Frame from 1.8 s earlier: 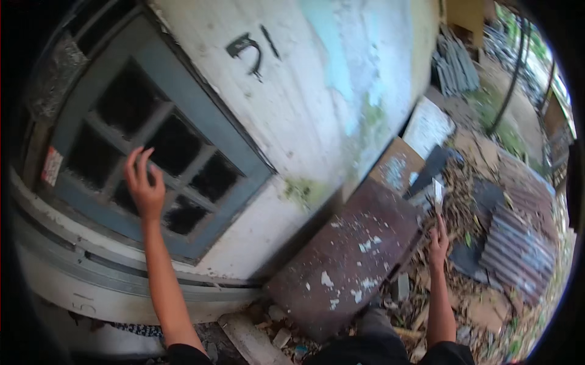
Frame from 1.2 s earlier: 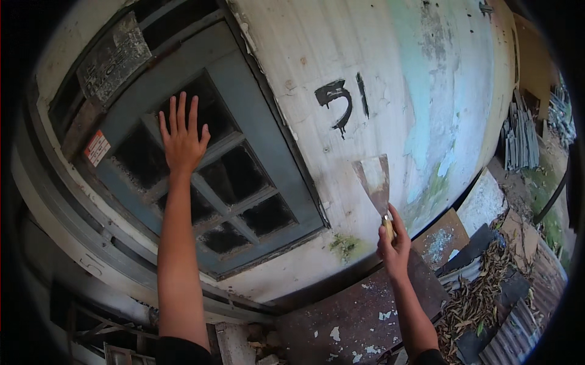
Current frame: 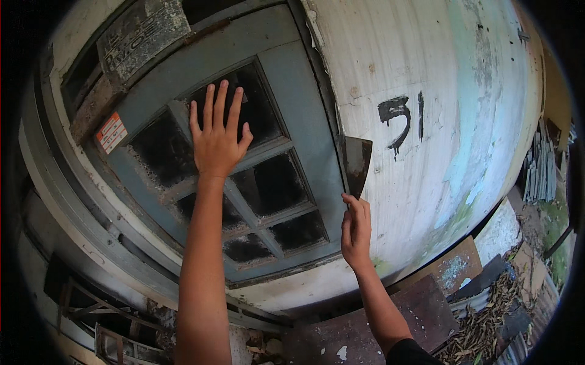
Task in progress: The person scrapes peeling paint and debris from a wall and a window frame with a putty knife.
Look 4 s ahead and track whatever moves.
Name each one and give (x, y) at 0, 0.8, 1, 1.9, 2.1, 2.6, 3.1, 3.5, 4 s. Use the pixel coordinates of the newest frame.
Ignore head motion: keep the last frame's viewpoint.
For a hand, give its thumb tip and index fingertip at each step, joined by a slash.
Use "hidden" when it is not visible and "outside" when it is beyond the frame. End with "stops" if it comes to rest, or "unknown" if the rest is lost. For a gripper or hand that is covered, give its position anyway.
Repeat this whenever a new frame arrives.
metal putty knife with wooden handle: (356, 182) (354, 161) (355, 138) (336, 69) (335, 63) (358, 45) (430, 162) (437, 179) (398, 173)
right hand: (348, 215)/(345, 196) (348, 193)/(345, 178) (348, 174)/(345, 159) (340, 118)/(333, 100) (336, 108)/(328, 88) (362, 83)/(377, 51) (424, 195)/(431, 174) (429, 207)/(435, 186) (386, 204)/(395, 180)

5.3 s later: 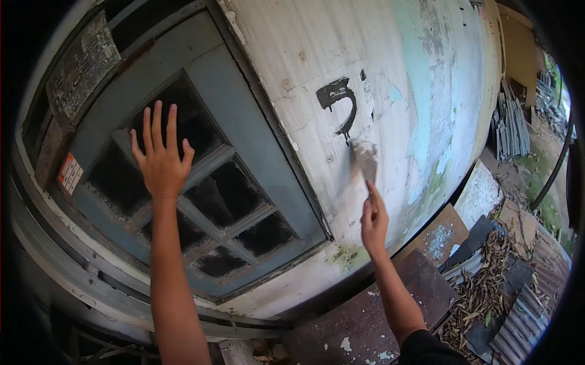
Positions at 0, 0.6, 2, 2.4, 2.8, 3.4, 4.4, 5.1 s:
metal putty knife with wooden handle: (369, 174) (405, 123) (408, 78) (415, 49) (460, 47) (450, 115) (413, 77) (442, 134)
right hand: (364, 206)/(365, 187) (404, 147)/(405, 129) (409, 92)/(412, 76) (415, 53)/(422, 52) (455, 63)/(459, 62) (461, 115)/(467, 111) (408, 52)/(418, 52) (441, 128)/(438, 132)

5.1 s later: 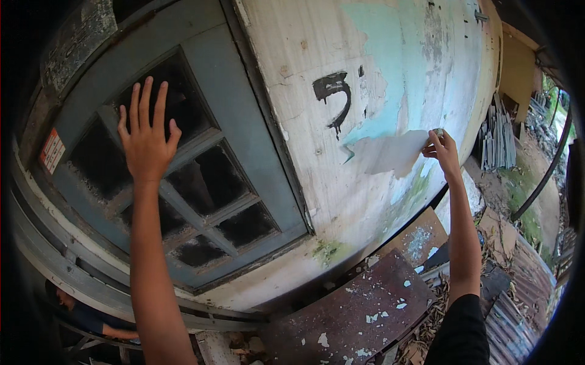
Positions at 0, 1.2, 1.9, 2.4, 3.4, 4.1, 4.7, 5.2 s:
metal putty knife with wooden handle: (432, 138) (388, 138) (349, 215) (326, 193) (370, 185) (347, 189) (372, 140) (404, 185)
right hand: (431, 132)/(428, 135) (413, 118)/(406, 124) (355, 197)/(357, 197) (326, 222)/(318, 209) (369, 173)/(376, 167) (346, 230)/(336, 220) (365, 176)/(359, 161) (401, 175)/(403, 170)

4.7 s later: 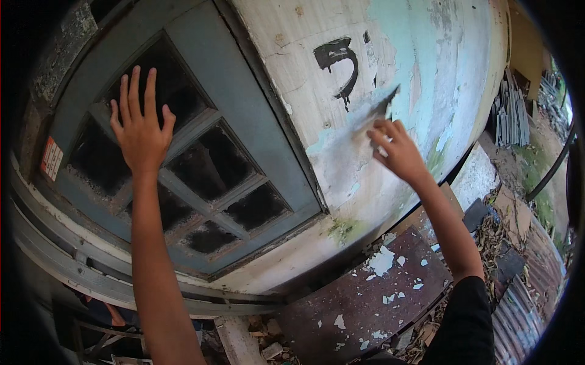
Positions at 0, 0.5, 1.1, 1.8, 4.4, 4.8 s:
metal putty knife with wooden handle: (384, 111) (420, 159) (378, 139) (417, 163) (429, 363) (403, 216)
right hand: (378, 150)/(371, 134) (417, 149)/(419, 143) (369, 180)/(364, 163) (415, 155)/(417, 150) outside (398, 245)/(407, 227)

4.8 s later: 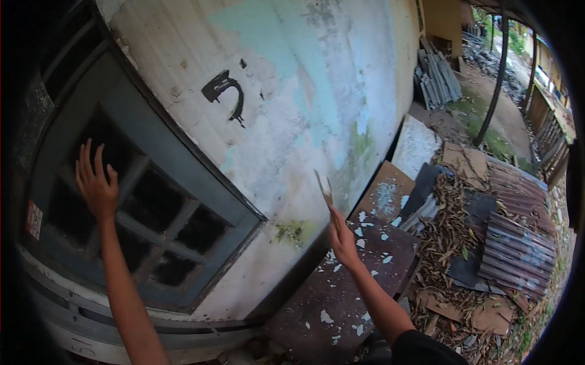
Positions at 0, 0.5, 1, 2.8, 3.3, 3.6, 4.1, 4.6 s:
metal putty knife with wooden handle: (327, 198) (291, 125) (336, 91) (313, 111) (306, 99) (366, 197) (386, 339) (388, 347)
right hand: (333, 225)/(335, 206) (289, 153)/(293, 134) (336, 102)/(337, 95) (324, 134)/(320, 120) (293, 94)/(301, 103) (367, 217)/(372, 224) (392, 353)/(401, 343) (405, 358)/(408, 353)

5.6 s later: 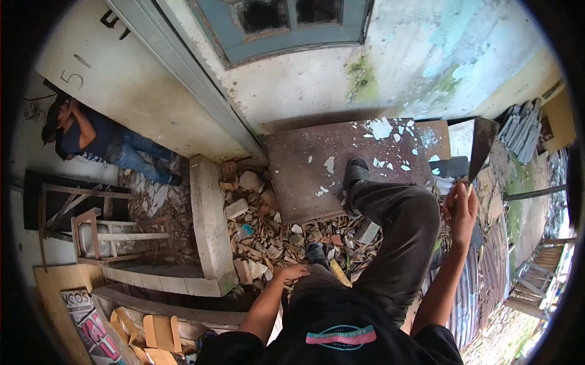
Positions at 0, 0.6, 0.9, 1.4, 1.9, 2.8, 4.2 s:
metal putty knife with wooden handle: (476, 164) (440, 112) (440, 94) (425, 21) (398, 14) outside outside
left hand: (309, 275)/(305, 277) (287, 204)/(285, 198) (225, 135)/(218, 122) outside outside (135, 1)/outside outside
right hand: (462, 183)/(456, 194) (429, 134)/(423, 144) (443, 114)/(434, 124) (423, 35)/(430, 30) (395, 35)/(400, 19) outside (417, 3)/outside

